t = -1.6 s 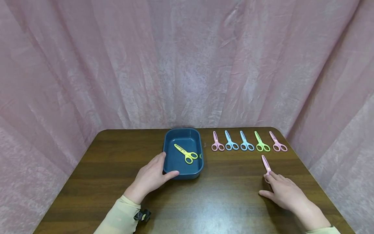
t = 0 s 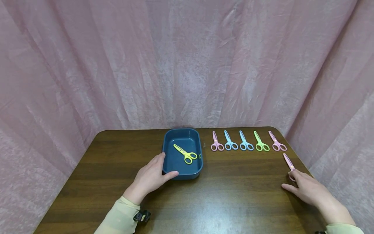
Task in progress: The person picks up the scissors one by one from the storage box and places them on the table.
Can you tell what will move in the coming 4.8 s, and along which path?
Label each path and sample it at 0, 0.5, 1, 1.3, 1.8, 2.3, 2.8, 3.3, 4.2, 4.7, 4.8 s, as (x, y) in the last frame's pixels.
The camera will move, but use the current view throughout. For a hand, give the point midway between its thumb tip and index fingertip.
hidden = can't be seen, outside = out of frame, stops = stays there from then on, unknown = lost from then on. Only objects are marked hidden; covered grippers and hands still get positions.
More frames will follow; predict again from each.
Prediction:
right hand: (282, 181) (282, 180) (283, 182) (283, 180) (280, 174) (271, 171) (254, 169) (241, 167) (218, 158) (203, 157) (200, 157)

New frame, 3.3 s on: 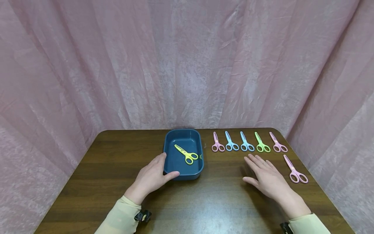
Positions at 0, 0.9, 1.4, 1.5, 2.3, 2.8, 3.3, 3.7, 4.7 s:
right hand: (242, 167) (219, 159) (204, 157) (201, 157) (187, 156) (182, 157) stops

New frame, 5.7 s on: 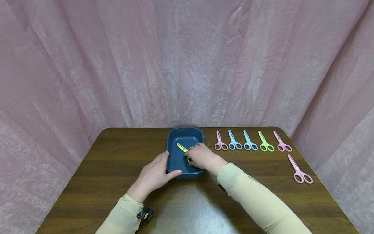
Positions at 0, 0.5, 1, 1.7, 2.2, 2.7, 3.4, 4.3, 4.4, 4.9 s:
yellow scissors: (188, 153) (188, 153) (188, 153) (187, 153) (188, 149) (193, 151) (208, 153) (228, 160) (230, 162) (231, 168)
right hand: (185, 160) (187, 162) (185, 162) (184, 162) (185, 158) (189, 159) (203, 161) (223, 168) (224, 168) (226, 176)

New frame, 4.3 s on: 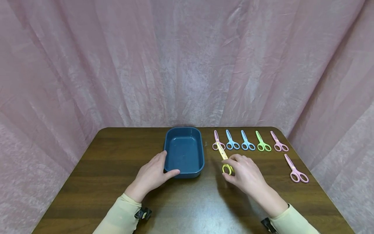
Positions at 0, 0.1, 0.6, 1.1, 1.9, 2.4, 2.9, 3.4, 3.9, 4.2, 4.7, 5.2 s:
yellow scissors: (226, 160) (227, 161) (228, 168) (228, 171) (228, 171) (229, 172) (229, 172) (229, 172) (238, 171) (246, 171) (258, 170) (267, 170)
right hand: (221, 167) (222, 168) (224, 175) (223, 178) (223, 179) (223, 184) (223, 188) (224, 188) (231, 187) (238, 186) (249, 184) (258, 183)

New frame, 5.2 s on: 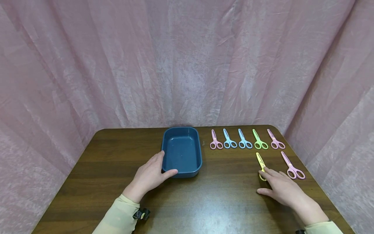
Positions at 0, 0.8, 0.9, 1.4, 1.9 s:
right hand: (255, 181) (262, 178) stops

